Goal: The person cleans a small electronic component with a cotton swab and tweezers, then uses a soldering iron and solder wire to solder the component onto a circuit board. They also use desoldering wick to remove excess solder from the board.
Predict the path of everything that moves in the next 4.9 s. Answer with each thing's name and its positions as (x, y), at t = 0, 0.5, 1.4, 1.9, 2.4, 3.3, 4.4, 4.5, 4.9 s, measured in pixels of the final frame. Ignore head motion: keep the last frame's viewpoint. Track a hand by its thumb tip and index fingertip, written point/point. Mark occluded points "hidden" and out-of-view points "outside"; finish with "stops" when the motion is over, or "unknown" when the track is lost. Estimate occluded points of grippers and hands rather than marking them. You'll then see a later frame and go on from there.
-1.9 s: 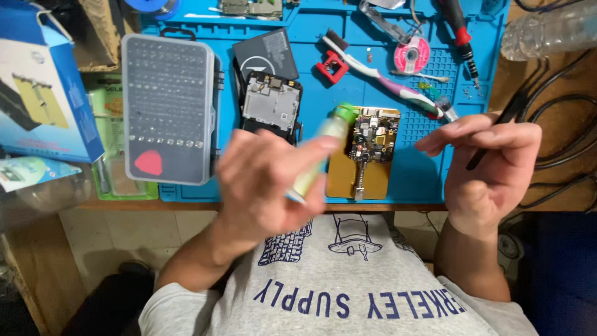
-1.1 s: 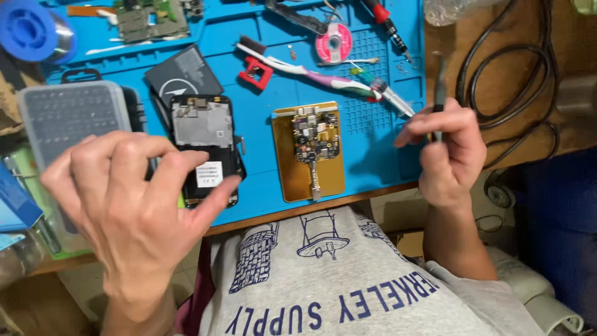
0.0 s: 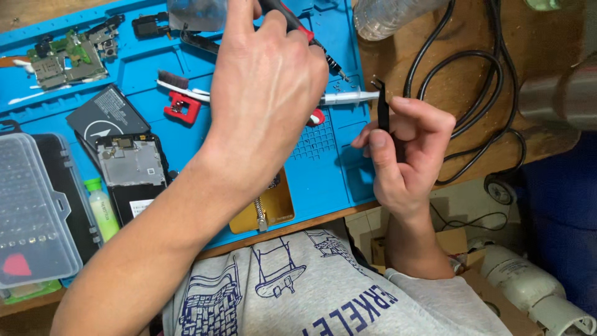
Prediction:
black curved tweezers: (383, 114) (361, 142) (253, 180) (245, 182) (246, 178) (257, 175) (256, 176) (253, 175) (281, 160)
used cotton swab: hidden (268, 114) (157, 188) (161, 187) (165, 186) (151, 178) (168, 178) (161, 178) (156, 182)
left hand: (295, 57)/(291, 68) (261, 132)/(250, 123) (144, 196)/(102, 195) (160, 193)/(101, 190) (162, 194)/(107, 185) (159, 190)/(94, 182) (170, 191)/(124, 189) (165, 192)/(122, 192) (171, 183)/(137, 190)
right hand: (381, 133)/(401, 106) (358, 150)/(366, 136) (248, 189)/(251, 172) (243, 190)/(249, 175) (248, 191)/(254, 172) (253, 185)/(261, 166) (258, 181)/(265, 169) (255, 181)/(263, 168) (281, 169)/(294, 155)

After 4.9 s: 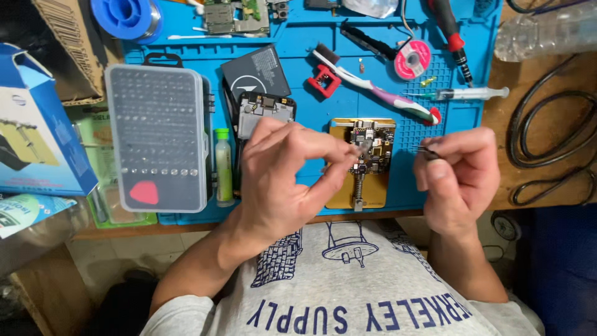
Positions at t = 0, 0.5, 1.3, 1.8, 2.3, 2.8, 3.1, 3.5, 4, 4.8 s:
black curved tweezers: (431, 154) (446, 163) (495, 142) (363, 172) (348, 170) (337, 180) stops
used cotton swab: (360, 149) (338, 125) (337, 136) stops
clear syringe with green needle hub: (468, 94) (468, 94) (468, 94) (468, 94) (510, 131) (458, 175) (444, 178) (439, 179) (436, 179) (443, 177)
left hand: (355, 153)/(340, 153) (333, 120)/(328, 129) (368, 157)/(339, 143) (368, 187)/(343, 200) (345, 178)/(322, 192) (328, 193)/(307, 212) (328, 193)/(302, 209) (330, 193)/(302, 208) stops
right hand: (438, 163)/(440, 152) (434, 162)/(438, 156) (489, 158)/(496, 150) (480, 117)/(476, 108) (502, 115)/(510, 114) (480, 187)/(509, 170) (463, 186)/(491, 171) (460, 187)/(484, 171) (455, 186)/(479, 171) (462, 183)/(492, 169)

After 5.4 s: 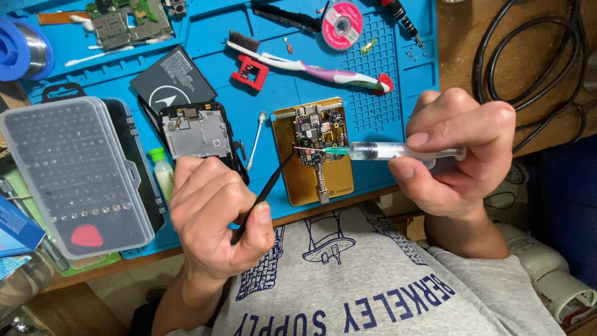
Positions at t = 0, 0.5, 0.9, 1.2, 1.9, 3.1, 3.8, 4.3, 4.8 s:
black curved tweezers: (265, 191) (264, 193) (267, 192) (267, 189) (263, 186) (266, 196) (286, 197) (356, 183) (380, 149)
clear syringe with green needle hub: (396, 151) (389, 150) (383, 148) (378, 148) (385, 140) (389, 162) (427, 116) (413, 106) (413, 106)
left hand: (263, 201)/(247, 221) (263, 197)/(245, 222) (266, 194)/(243, 220) (266, 192)/(243, 219) (253, 198)/(243, 221) (252, 207)/(259, 228) (278, 213)/(293, 229) (338, 203)/(334, 204) (256, 151)/(229, 158)
right hand: (398, 160)/(428, 140) (391, 157)/(420, 139) (384, 156)/(412, 137) (376, 156)/(409, 139) (391, 150)/(413, 130) (405, 166)/(424, 145) (424, 121)/(455, 114) (349, 201)/(334, 177) (386, 158)/(371, 147)

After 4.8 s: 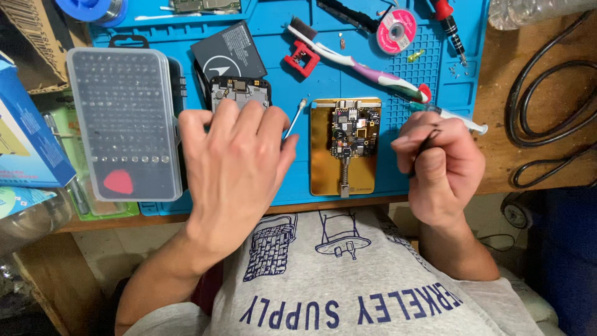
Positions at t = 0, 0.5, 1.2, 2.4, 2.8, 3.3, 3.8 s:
black curved tweezers: (424, 147) (409, 141) (383, 162) (351, 175) (335, 177) (338, 176) (341, 178)
used cotton swab: (295, 119) (289, 115) (302, 159) (274, 156) (276, 157) (279, 161) (285, 157)
left hand: (296, 133)/(273, 133) (274, 123)/(270, 129) (310, 140)/(302, 127) (272, 160)/(287, 157) (278, 161)/(290, 155) (290, 168)/(282, 161) (292, 163)/(292, 156)
right hand: (431, 155)/(411, 146) (418, 155)/(402, 151) (378, 168)/(371, 160) (350, 179)/(340, 168) (335, 176)/(329, 172) (335, 175)/(333, 174) (335, 178)/(336, 181)

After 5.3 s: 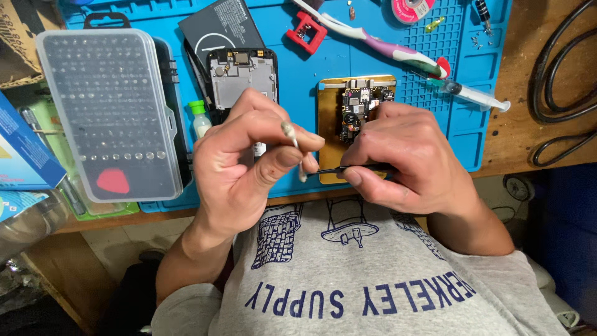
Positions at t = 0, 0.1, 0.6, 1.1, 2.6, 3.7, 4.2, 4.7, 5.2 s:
black curved tweezers: (354, 169) (354, 170) (355, 171) (376, 160) (363, 169) (364, 164) (368, 168) (367, 159) (358, 160)
used cotton swab: (297, 149) (299, 151) (303, 155) (269, 165) (286, 184) (290, 175) (293, 173) (281, 169) (280, 170)
left hand: (293, 153)/(306, 142) (294, 157)/(310, 142) (302, 158)/(315, 140) (269, 187)/(261, 159) (282, 192)/(271, 184) (284, 183)/(280, 171) (288, 175)/(284, 169) (278, 179)/(272, 164) (281, 178)/(275, 167)
right hand: (348, 168)/(354, 175) (348, 171)/(359, 177) (344, 172)/(354, 178) (384, 163)/(366, 159) (363, 177)/(339, 162) (363, 168)/(345, 163) (368, 170)/(349, 166) (377, 167)/(351, 155) (357, 165)/(342, 151)

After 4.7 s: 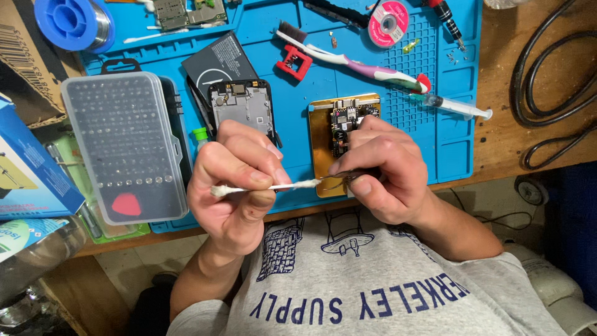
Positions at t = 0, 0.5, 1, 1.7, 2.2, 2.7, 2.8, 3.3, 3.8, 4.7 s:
black curved tweezers: (351, 174) (344, 175) (346, 174) (475, 123) (505, 130) (502, 119) (500, 119) (497, 113) (492, 114) (489, 103)
used cotton swab: (267, 188) (267, 189) (269, 186) (310, 115) (303, 116) (303, 116) (303, 116) (309, 108) (310, 98) (285, 107)
left hand: (265, 197)/(261, 184) (270, 195)/(265, 186) (271, 192)/(266, 185) (312, 110)/(305, 101) (341, 158)/(304, 169) (378, 245)/(323, 236) (373, 244)/(320, 235) (292, 116)/(305, 90) (271, 88)/(300, 59) (355, 193)/(322, 192)
right hand: (358, 181)/(337, 171) (342, 180)/(329, 167) (344, 180)/(330, 166) (473, 126)/(464, 121) (515, 129)/(481, 130) (513, 127)/(490, 122) (508, 127)/(488, 122) (502, 123)/(490, 111) (499, 124)/(484, 114) (493, 119)/(496, 101)

